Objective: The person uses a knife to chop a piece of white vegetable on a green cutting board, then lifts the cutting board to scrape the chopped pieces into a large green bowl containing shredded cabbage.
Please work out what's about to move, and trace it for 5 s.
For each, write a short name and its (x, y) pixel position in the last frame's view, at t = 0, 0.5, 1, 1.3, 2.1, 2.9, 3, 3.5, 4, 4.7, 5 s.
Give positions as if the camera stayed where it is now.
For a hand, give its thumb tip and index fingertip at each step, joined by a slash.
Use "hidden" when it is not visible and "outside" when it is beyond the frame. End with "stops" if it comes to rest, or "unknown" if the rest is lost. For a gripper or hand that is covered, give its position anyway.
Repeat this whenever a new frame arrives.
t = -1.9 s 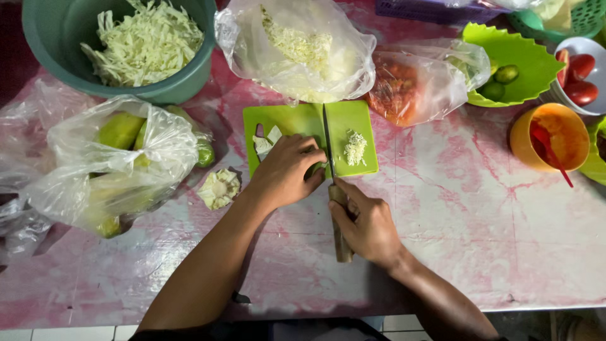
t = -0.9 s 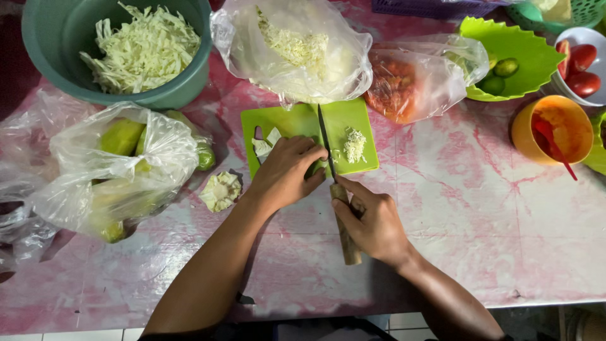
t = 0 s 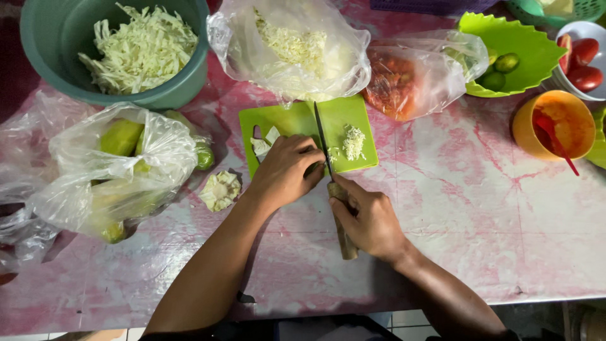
knife with wooden handle: (332, 180) (331, 185) (329, 181) (328, 184) (336, 190) (344, 185) (344, 184) (340, 182) (323, 183) (325, 175) (336, 179)
white cabbage piece: (273, 134) (273, 134) (273, 134) (273, 134) (282, 133) (313, 154) (312, 152) (314, 152) (306, 147) (308, 150) (311, 157)
left hand: (321, 172)/(322, 163) (317, 171)/(322, 165) (311, 174)/(318, 163) (312, 174)/(315, 163) (292, 151)/(291, 136) (299, 164)/(306, 152) (300, 165)/(306, 153) (308, 166)/(312, 150) (308, 164)/(309, 157) (307, 163)/(302, 154) (306, 165)/(313, 146)
right hand: (335, 202)/(337, 173) (334, 207)/(335, 177) (334, 205)/(335, 176) (334, 208)/(335, 178) (340, 214)/(341, 185) (341, 213)/(352, 177) (343, 212)/(351, 173) (340, 210)/(346, 173) (326, 212)/(328, 177) (326, 203)/(329, 168) (336, 207)/(342, 170)

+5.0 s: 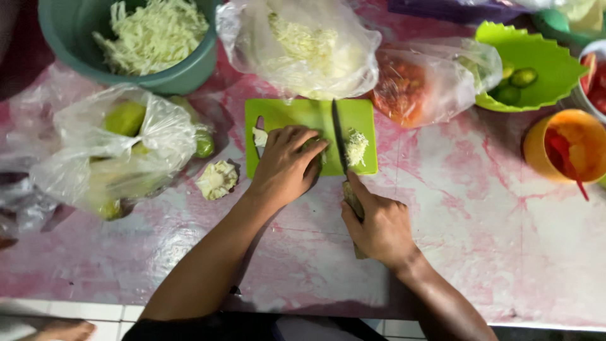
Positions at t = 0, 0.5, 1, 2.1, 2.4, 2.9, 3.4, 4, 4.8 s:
knife with wooden handle: (346, 178) (342, 191) (348, 179) (340, 182) (339, 186) (340, 187) (338, 181) (336, 186) (339, 187)
left hand: (317, 163)/(324, 144) (309, 159)/(307, 153) (309, 167)/(323, 146) (313, 165)/(319, 158) (313, 165)/(317, 160) (311, 166)/(316, 159) (315, 168)/(318, 160) (314, 166)/(317, 160) (314, 167)/(325, 155)
right hand: (344, 206)/(352, 170) (346, 223)/(347, 187) (347, 208)/(355, 172) (333, 209)/(342, 174) (333, 213)/(341, 177) (337, 214)/(344, 179) (333, 209)/(343, 174) (332, 213)/(341, 176) (337, 214)/(344, 177)

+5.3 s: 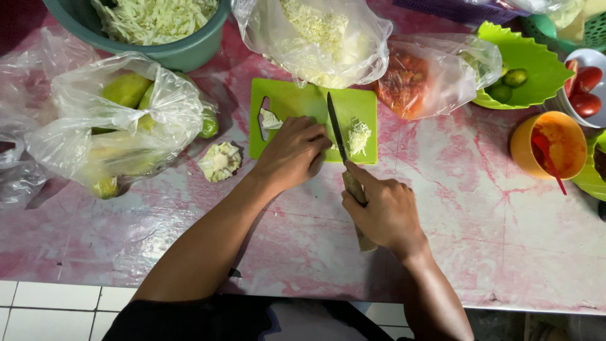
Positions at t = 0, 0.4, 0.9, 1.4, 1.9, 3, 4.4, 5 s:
knife with wooden handle: (347, 170) (341, 173) (336, 171) (334, 172) (334, 175) (329, 179) (326, 185) (325, 179)
right hand: (346, 196)/(350, 163) (338, 201)/(344, 166) (333, 200)/(341, 164) (329, 200)/(338, 164) (327, 203)/(338, 169) (325, 209)/(334, 171) (324, 212)/(331, 175) (321, 208)/(328, 170)

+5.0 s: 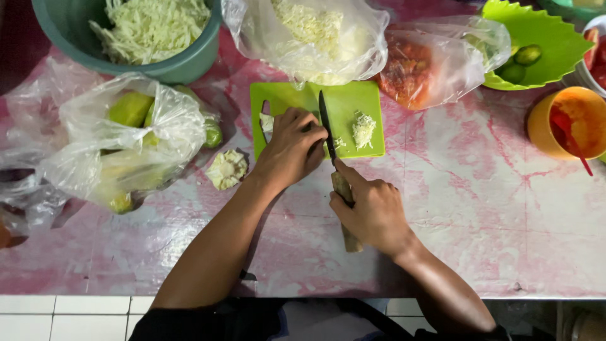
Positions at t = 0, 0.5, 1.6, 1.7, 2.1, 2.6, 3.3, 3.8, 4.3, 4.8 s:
knife with wooden handle: (336, 170) (334, 166) (339, 166) (348, 164) (347, 168) (345, 163) (346, 170) (341, 168) stops
white cabbage piece: hidden hidden (321, 143) (321, 141) (333, 139) hidden hidden hidden hidden hidden
right hand: (335, 198)/(338, 160) (333, 193)/(338, 155) (337, 193)/(343, 159) (344, 192)/(352, 157) (344, 198)/(352, 163) (342, 192)/(347, 155) (344, 197)/(350, 160) (337, 197)/(346, 161) (337, 196)/(345, 161) (335, 192)/(343, 155)

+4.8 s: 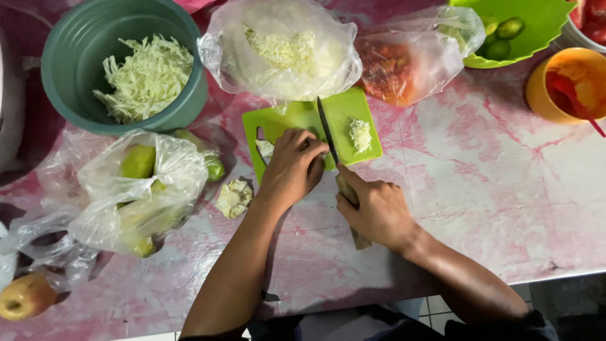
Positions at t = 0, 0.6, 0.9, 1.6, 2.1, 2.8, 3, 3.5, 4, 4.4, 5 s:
left hand: (320, 162)/(326, 150) (321, 161)/(324, 150) (320, 161)/(323, 152) (319, 161)/(324, 148) (321, 157)/(318, 150) (320, 158)/(321, 149) (320, 157)/(320, 150) (319, 156)/(320, 150) (317, 157)/(316, 149) (315, 154)/(314, 148) (309, 152)/(308, 149)

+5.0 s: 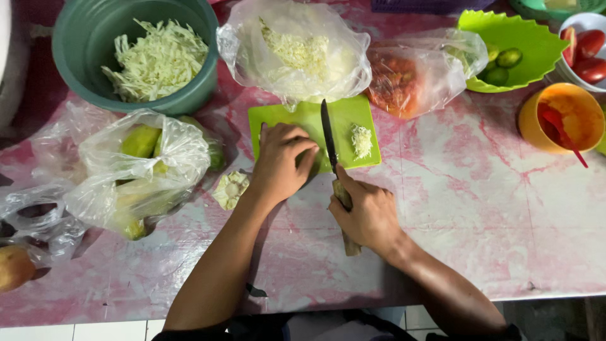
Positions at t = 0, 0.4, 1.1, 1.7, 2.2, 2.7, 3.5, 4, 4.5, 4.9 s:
knife with wooden handle: (336, 176) (335, 186) (360, 183) (354, 188) (412, 167) (499, 42) (368, 38) (362, 47) (337, 98) (360, 143)
green cutting board: (314, 136) (314, 136) (314, 136) (314, 130) (338, 156) (306, 115) (250, 80) (254, 89) (246, 148) (319, 174)
pile of finely chopped cabbage: (361, 141) (361, 141) (361, 141) (361, 141) (389, 142) (382, 50) hidden hidden hidden hidden
white cabbage leaf chunk: (268, 145) (269, 147) (237, 131) hidden hidden hidden hidden hidden hidden hidden
left hand: (313, 152)/(312, 149) (278, 144)/(277, 130) (243, 138)/(237, 121) (257, 136)/(245, 131) (292, 171)/(300, 173) (237, 177)/(257, 176) (200, 115)/(221, 120) (203, 122)/(222, 127) (188, 201)/(206, 188) (255, 205)/(274, 195)
right hand: (332, 200)/(337, 164) (333, 208)/(336, 176) (358, 207)/(361, 171) (361, 218)/(357, 181) (412, 198)/(423, 154) (481, 120)/(524, 45) (382, 51)/(377, 36) (377, 62)/(377, 36) (359, 115)/(349, 84) (387, 163)/(379, 136)

